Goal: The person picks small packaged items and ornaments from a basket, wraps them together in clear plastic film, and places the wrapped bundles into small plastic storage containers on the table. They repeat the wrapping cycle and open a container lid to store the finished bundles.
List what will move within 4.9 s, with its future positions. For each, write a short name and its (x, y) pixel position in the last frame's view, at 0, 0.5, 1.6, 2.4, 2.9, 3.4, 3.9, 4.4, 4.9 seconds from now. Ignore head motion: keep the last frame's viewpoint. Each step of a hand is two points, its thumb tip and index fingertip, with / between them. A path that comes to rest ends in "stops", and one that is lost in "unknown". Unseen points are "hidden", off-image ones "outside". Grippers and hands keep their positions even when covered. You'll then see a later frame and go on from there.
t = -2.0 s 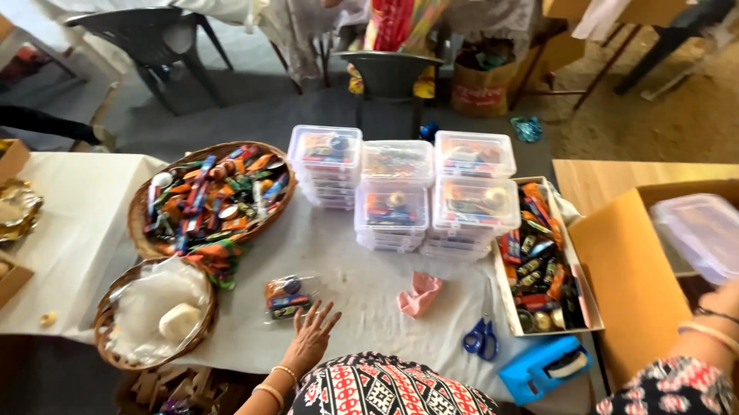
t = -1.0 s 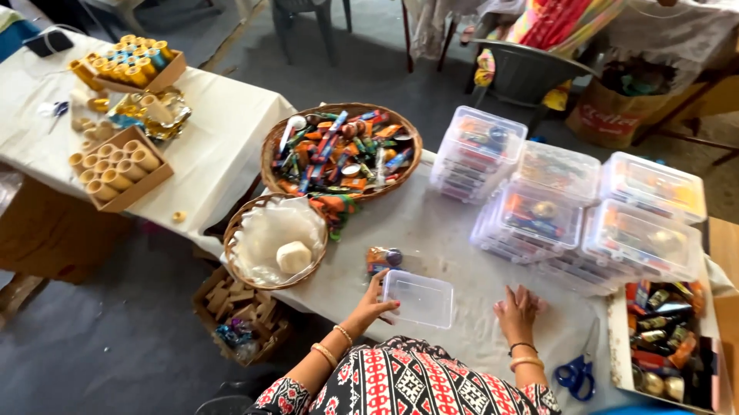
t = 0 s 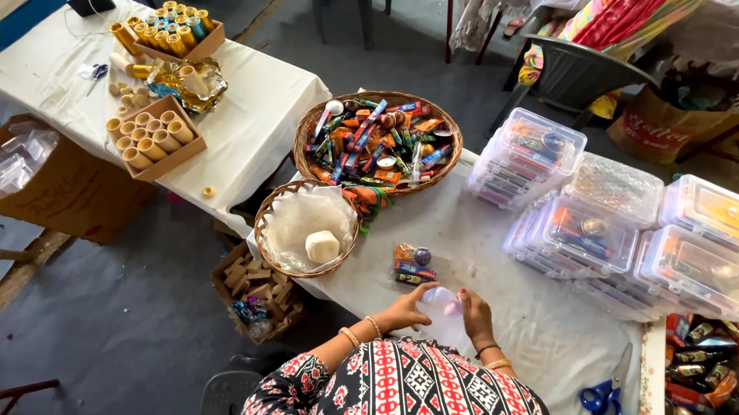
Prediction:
clear plastic container with hinged lid: (445, 316) (447, 307) (455, 293) (462, 295) (452, 297) (432, 297) (439, 282) stops
pink cloth: (455, 304) (466, 299) (492, 316) (480, 306) (478, 317) (487, 328) (430, 274) (421, 310) (420, 319)
left hand: (430, 324)/(438, 282) (425, 312)/(429, 270) (429, 302)/(422, 263) (429, 305)/(428, 272) (410, 273)/(425, 275) (396, 270)/(406, 275) (413, 268)/(419, 272) (408, 263)/(414, 270) (405, 265)/(410, 268)
right hand: (461, 289)/(455, 293) (475, 287)/(470, 290) (486, 316)/(491, 308) (505, 306)/(497, 273) (503, 313)/(481, 282) (485, 315)/(482, 295) (423, 302)/(422, 278) (421, 330)/(418, 310) (423, 333)/(418, 318)

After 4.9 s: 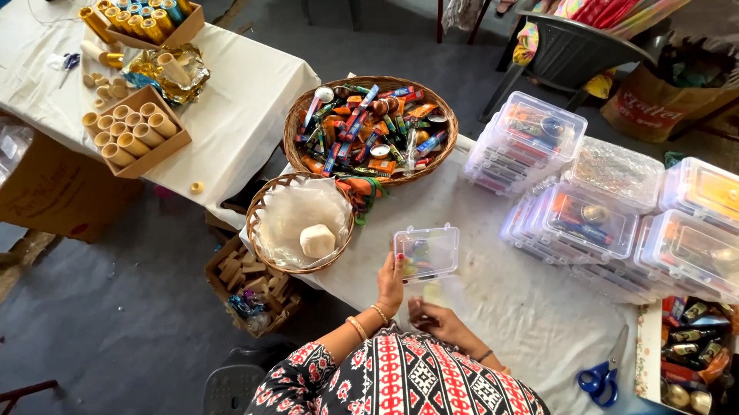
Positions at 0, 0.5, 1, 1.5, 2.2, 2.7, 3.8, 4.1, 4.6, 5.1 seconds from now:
clear plastic container with hinged lid: (430, 272) (445, 286) (473, 308) (493, 287) (504, 279) stops
pink cloth: (416, 308) (560, 315) stops
film-wrapped bundle of chocolates: (415, 256) (415, 256) (415, 256) (415, 256) (431, 251) (432, 248) (524, 295) (541, 295) (536, 297) (529, 300)
left hand: (401, 255)/(405, 258) (417, 268)/(424, 269) (426, 291)/(422, 279) (405, 266)/(394, 241) (427, 254)/(422, 240) (422, 239)/(421, 237) (502, 289)/(501, 283) (495, 287)/(504, 277) (482, 304)/(500, 276) (483, 313)/(494, 280)
right hand: (420, 323)/(415, 308) (507, 313)/(522, 296) (499, 321)/(505, 310) (513, 305)/(531, 289) (476, 318)/(478, 308) (482, 298)/(488, 288) (502, 320)/(511, 308) (511, 315)/(534, 307) (502, 304)/(510, 279) (508, 307)/(517, 294)

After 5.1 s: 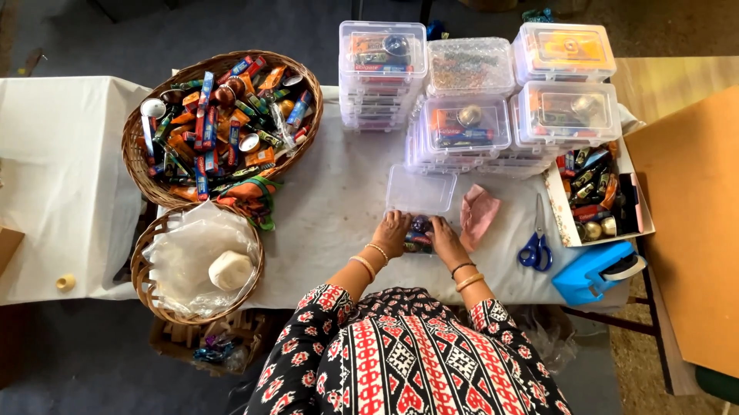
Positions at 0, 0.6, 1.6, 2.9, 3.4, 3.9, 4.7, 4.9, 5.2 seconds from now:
clear plastic container with hinged lid: (418, 211) (415, 216) (413, 219) (408, 233) (410, 236) (411, 234) (473, 118) (471, 118) (485, 118)
film-wrapped bundle of chocolates: (418, 234) (408, 234) (408, 235) (408, 235) (410, 238) (410, 235) (471, 120) (469, 120) (482, 121)
left hand: (409, 248)/(405, 215) (391, 236)/(392, 217) (413, 253)/(414, 226) (386, 247)/(377, 220) (384, 246)/(380, 226) (380, 242)/(375, 231) (437, 131)/(428, 122) (433, 136)/(422, 117) (460, 157)/(446, 115)
right hand: (426, 232)/(428, 217) (440, 214)/(454, 197) (431, 218)/(437, 206) (424, 262)/(431, 242) (425, 267)/(432, 245) (443, 258)/(446, 244) (465, 262)/(473, 234) stops

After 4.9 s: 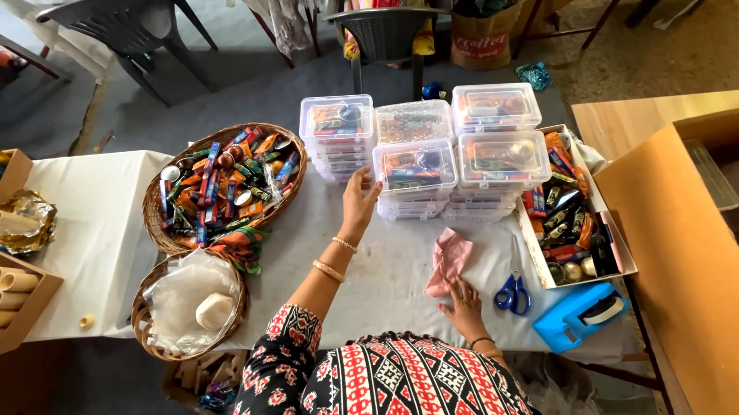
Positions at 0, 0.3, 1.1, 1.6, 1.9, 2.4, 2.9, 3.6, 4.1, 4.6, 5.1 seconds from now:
pink cloth: (449, 261) (449, 261) (446, 262) (448, 263) (443, 260) (449, 254) (539, 250) (498, 288) (446, 294) (415, 302) (521, 263)
dark green bottle-shaped chocolate: hidden hidden hidden hidden hidden hidden hidden (515, 259) (411, 294) (405, 296) (370, 277)
left hand: (380, 185)/(370, 169) (397, 203)/(380, 166) (433, 199)/(445, 184) (423, 228)/(438, 207) (360, 304)/(373, 278) (342, 328)/(346, 289) (341, 327)/(344, 289) (378, 305)/(374, 288) (406, 295)/(407, 287) (407, 306)/(410, 299) (358, 280)/(358, 274)
right hand: (439, 307)/(443, 277) (439, 307)/(443, 278) (443, 304)/(444, 280) (444, 301)/(444, 280) (434, 287)/(440, 267) (465, 272)/(461, 263) (566, 226)/(570, 229) (517, 261)/(511, 266) (447, 271)/(439, 265) (408, 311)/(406, 291) (519, 253)/(522, 248)

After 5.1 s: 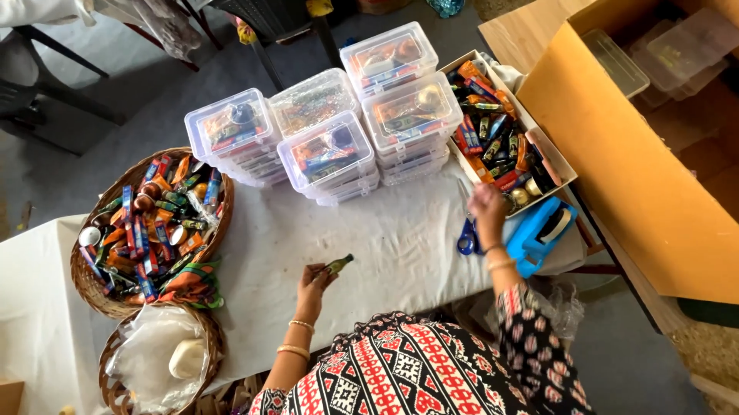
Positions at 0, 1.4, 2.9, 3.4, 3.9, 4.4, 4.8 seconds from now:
pink cloth: (476, 204) (385, 270) hidden (503, 198) (391, 281) (361, 279) (383, 276)
orange wrapped candy: hidden (378, 274) (300, 260) (300, 267) stops
round dark green foil chocolate: hidden hidden hidden (490, 194) (380, 286) stops
left hand: (327, 272)/(326, 266) (385, 277)/(388, 272) (289, 276)/(297, 263) (339, 282)/(340, 274) (368, 273)/(383, 272) (362, 278)/(384, 284) (368, 277)/(377, 273)
right hand: (470, 195)/(471, 190) (382, 273)/(381, 250) (502, 199)/(513, 187) (477, 199)/(499, 196) (380, 277)/(376, 267) (363, 281)/(353, 265) (384, 276)/(378, 262)

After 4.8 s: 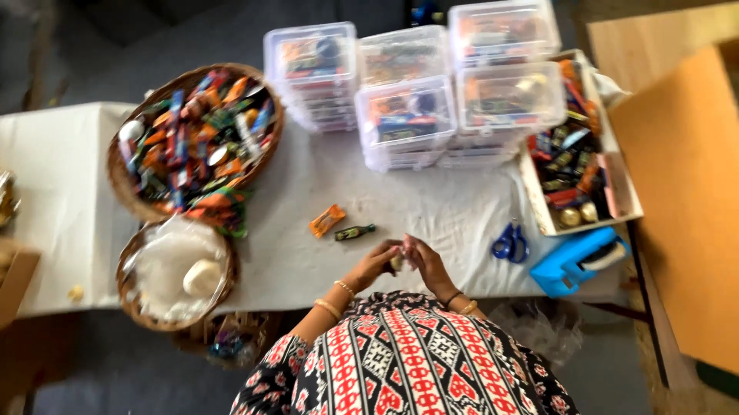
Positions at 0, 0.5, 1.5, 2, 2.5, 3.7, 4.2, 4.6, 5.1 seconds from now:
pink cloth: (409, 249) (441, 254) hidden hidden (442, 264) (428, 263) (430, 259) (421, 259) (428, 255)
round dark green foil chocolate: (397, 261) (346, 199) (352, 203) stops
red and blue candy bar: hidden hidden (541, 139) (547, 152) (414, 259) (325, 203) (319, 203) stops
left hand: (393, 246)/(402, 245) (359, 210)/(361, 190) (359, 288)/(363, 251) (355, 285)/(360, 248) (395, 262)/(392, 243) (321, 205)/(315, 200) (302, 237)/(291, 224) (195, 292)/(192, 290) (168, 282)/(152, 283)
right hand: (410, 249)/(406, 235) (440, 253)/(436, 246) (529, 143)/(541, 143) (545, 161)/(553, 159) (430, 269)/(434, 256) (423, 275)/(429, 259) (422, 270)/(429, 254) (413, 269)/(421, 257) (422, 267)/(426, 251)

